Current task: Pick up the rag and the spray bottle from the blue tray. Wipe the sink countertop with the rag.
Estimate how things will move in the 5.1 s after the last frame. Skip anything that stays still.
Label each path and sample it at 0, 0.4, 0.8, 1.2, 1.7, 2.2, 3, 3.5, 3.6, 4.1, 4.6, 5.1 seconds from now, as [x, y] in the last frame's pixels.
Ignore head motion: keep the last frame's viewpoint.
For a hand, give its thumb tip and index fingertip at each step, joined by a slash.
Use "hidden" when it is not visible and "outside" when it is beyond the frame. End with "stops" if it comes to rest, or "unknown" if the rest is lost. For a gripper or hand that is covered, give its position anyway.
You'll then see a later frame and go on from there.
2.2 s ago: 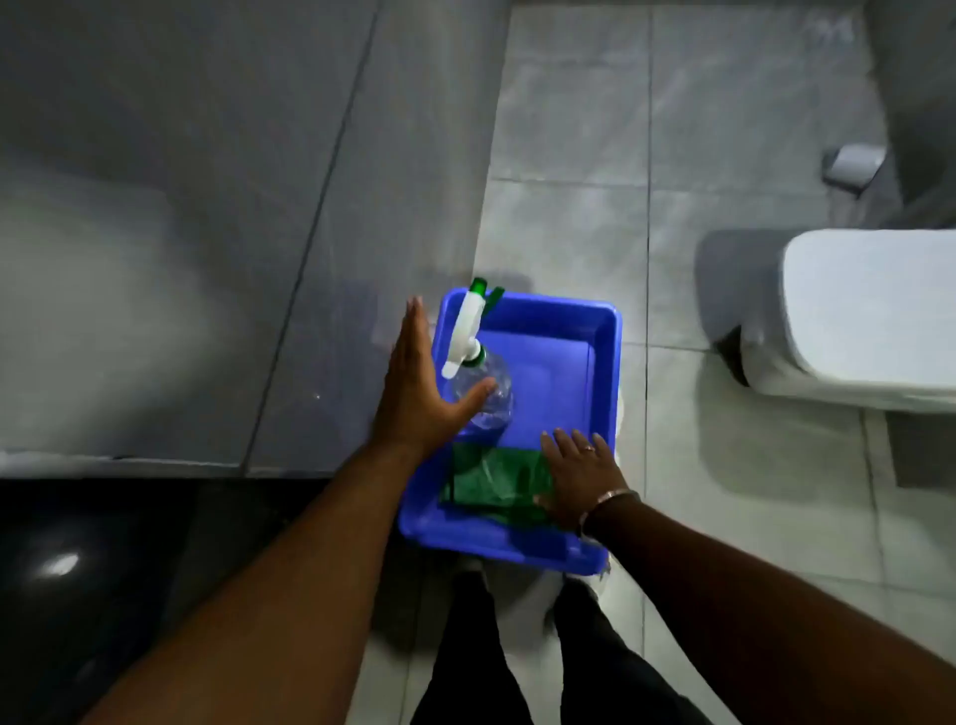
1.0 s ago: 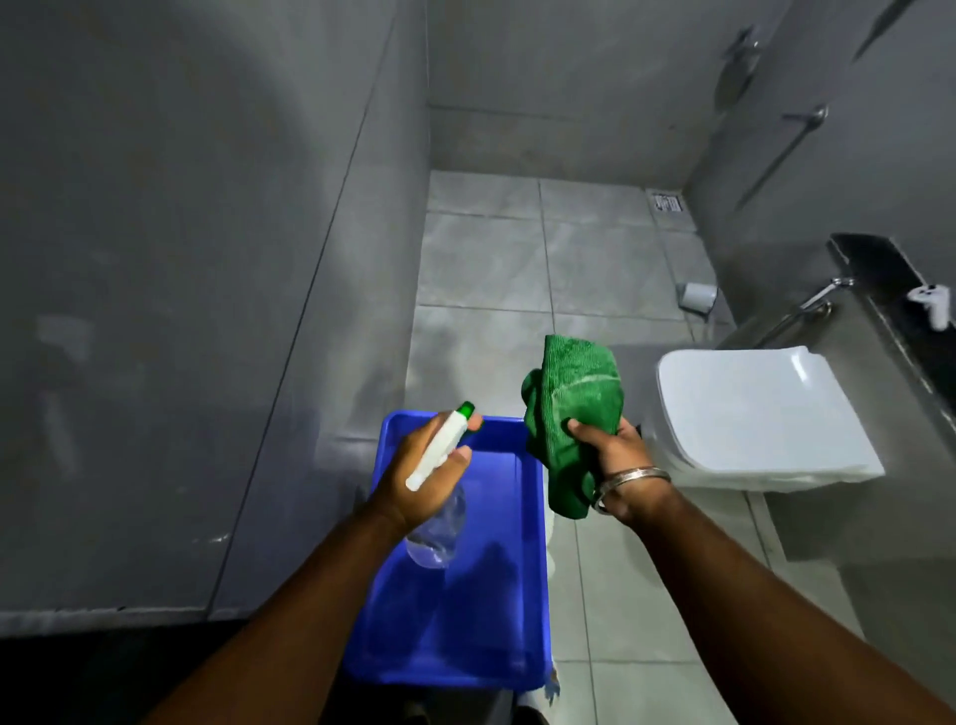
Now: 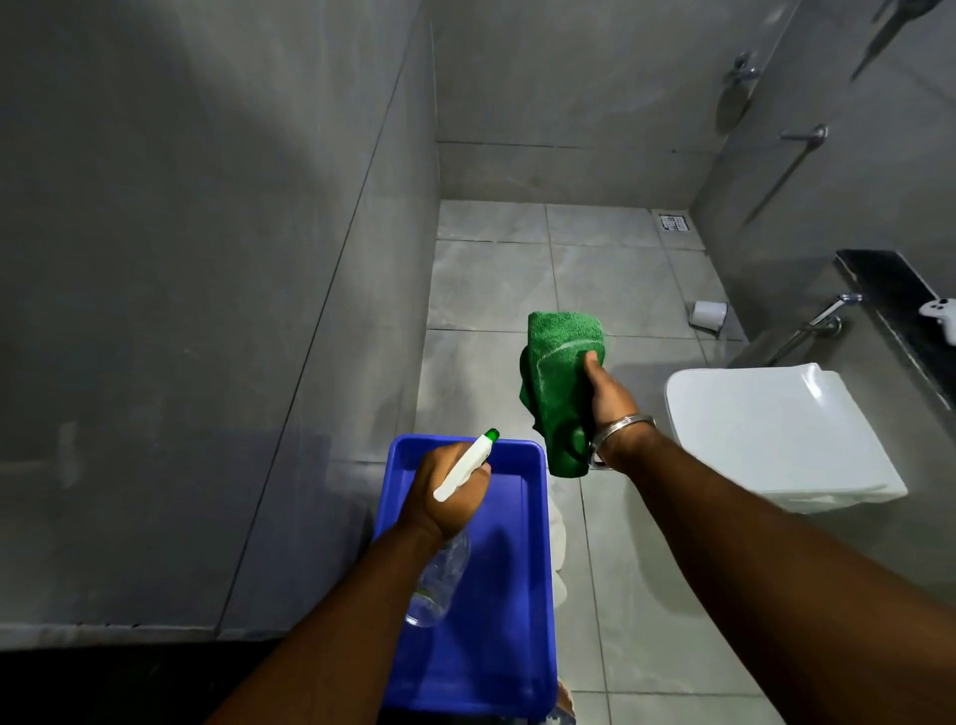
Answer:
green rag: [562, 389] [561, 419] [559, 496] [545, 606] outside outside outside outside outside outside [93, 708] outside
clear spray bottle with white and green nozzle: [447, 541] [450, 507] [444, 508] [433, 512] stops
left hand: [478, 463]/[480, 471] [458, 465]/[454, 446] [459, 466]/[443, 449] [430, 566]/[397, 577] outside outside outside outside outside outside outside outside
right hand: [580, 351]/[555, 368] [583, 385]/[550, 399] [590, 456]/[554, 465] [545, 603]/[534, 580] outside outside outside outside outside outside/[133, 709] outside/[28, 704] outside/[69, 694]

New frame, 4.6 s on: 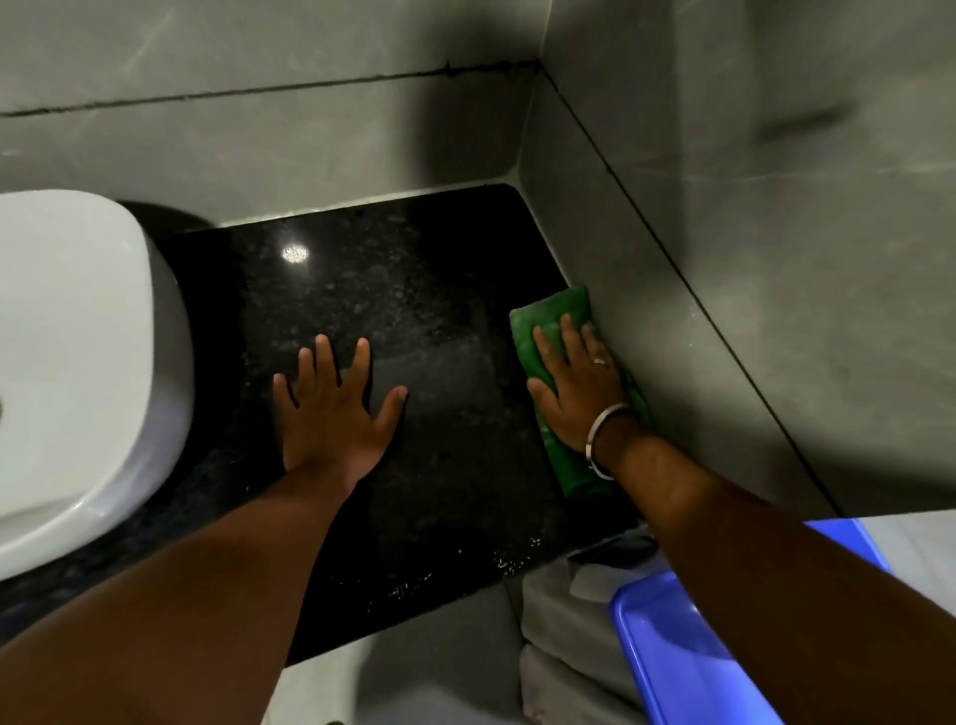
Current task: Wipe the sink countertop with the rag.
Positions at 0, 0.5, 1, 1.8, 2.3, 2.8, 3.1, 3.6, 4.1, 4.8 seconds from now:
green rag: [575, 389] [580, 417] [632, 515] [481, 554] [349, 599] [150, 662] [247, 623] outside [19, 713] outside
left hand: [395, 386]/[356, 341] [399, 387]/[357, 341] [399, 388]/[358, 343] [384, 412]/[347, 359] outside outside outside outside outside outside
right hand: [533, 387]/[543, 335] [540, 403]/[558, 359] [593, 508]/[604, 445] [443, 606]/[445, 530] [294, 635]/[304, 553] [76, 711]/[156, 608] [185, 643]/[260, 579] outside outside/[16, 652] outside

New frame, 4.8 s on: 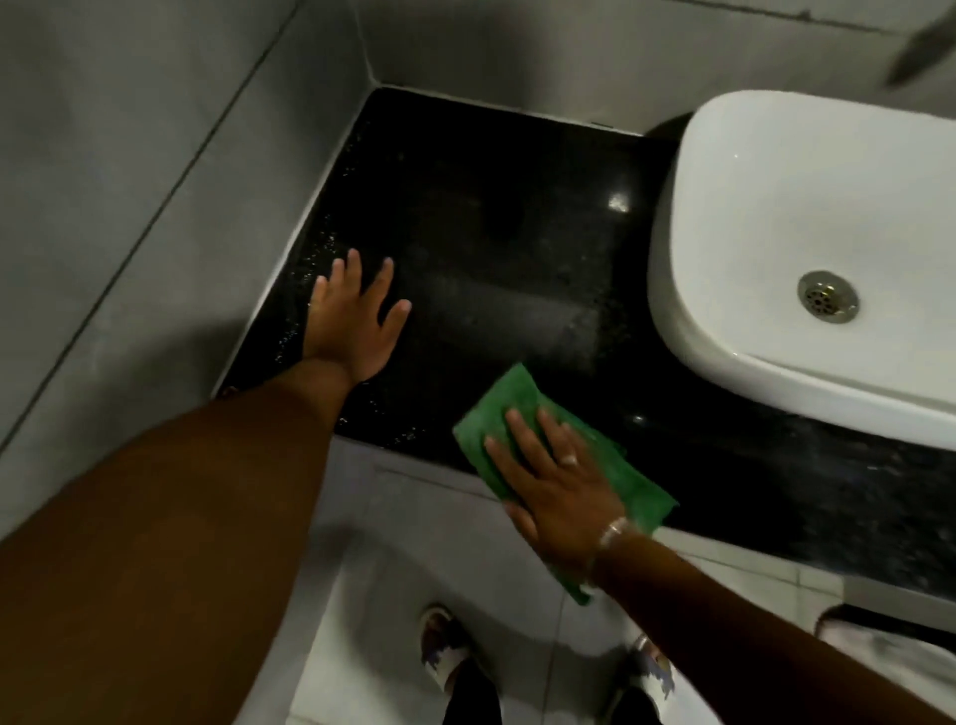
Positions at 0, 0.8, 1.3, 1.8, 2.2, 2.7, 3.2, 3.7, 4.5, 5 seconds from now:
green rag: [556, 475] [467, 361] [308, 387] [349, 387] [330, 331] [382, 188] [405, 147] [365, 316] [413, 150] [380, 380]
left hand: [402, 304]/[382, 264] [406, 293]/[365, 249] [342, 373]/[295, 328] [386, 392]/[358, 328] [366, 327]/[347, 271] [413, 187]/[390, 135] [430, 141]/[399, 101] [400, 313]/[366, 256] [437, 138]/[389, 87] [417, 368]/[369, 302]
right hand: [509, 501]/[496, 438] [517, 267]/[525, 228] [518, 270]/[523, 229] stops

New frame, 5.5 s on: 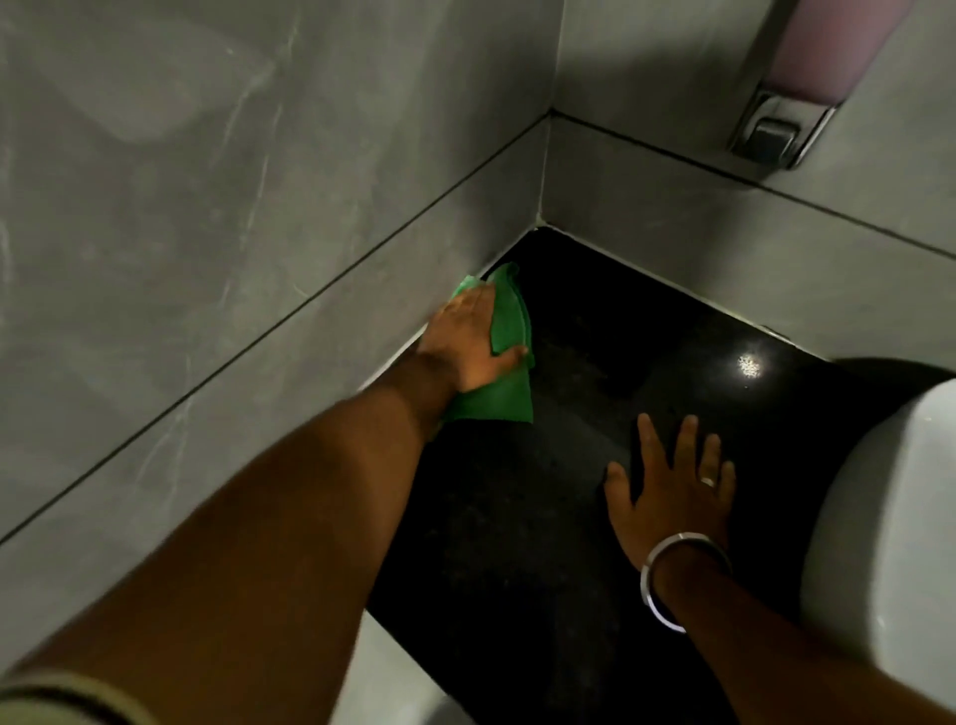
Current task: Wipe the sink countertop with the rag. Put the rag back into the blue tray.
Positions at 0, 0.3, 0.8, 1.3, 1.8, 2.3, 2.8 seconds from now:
green rag: [487, 351] [375, 512] [427, 569] [423, 591] outside hidden hidden
left hand: [521, 353]/[485, 289] [418, 487]/[361, 422] [475, 526]/[411, 461] [406, 532]/[402, 521] outside unknown
right hand: [617, 471]/[652, 422] [615, 472]/[651, 422] [621, 556]/[653, 510] [419, 675]/[411, 693] outside unknown

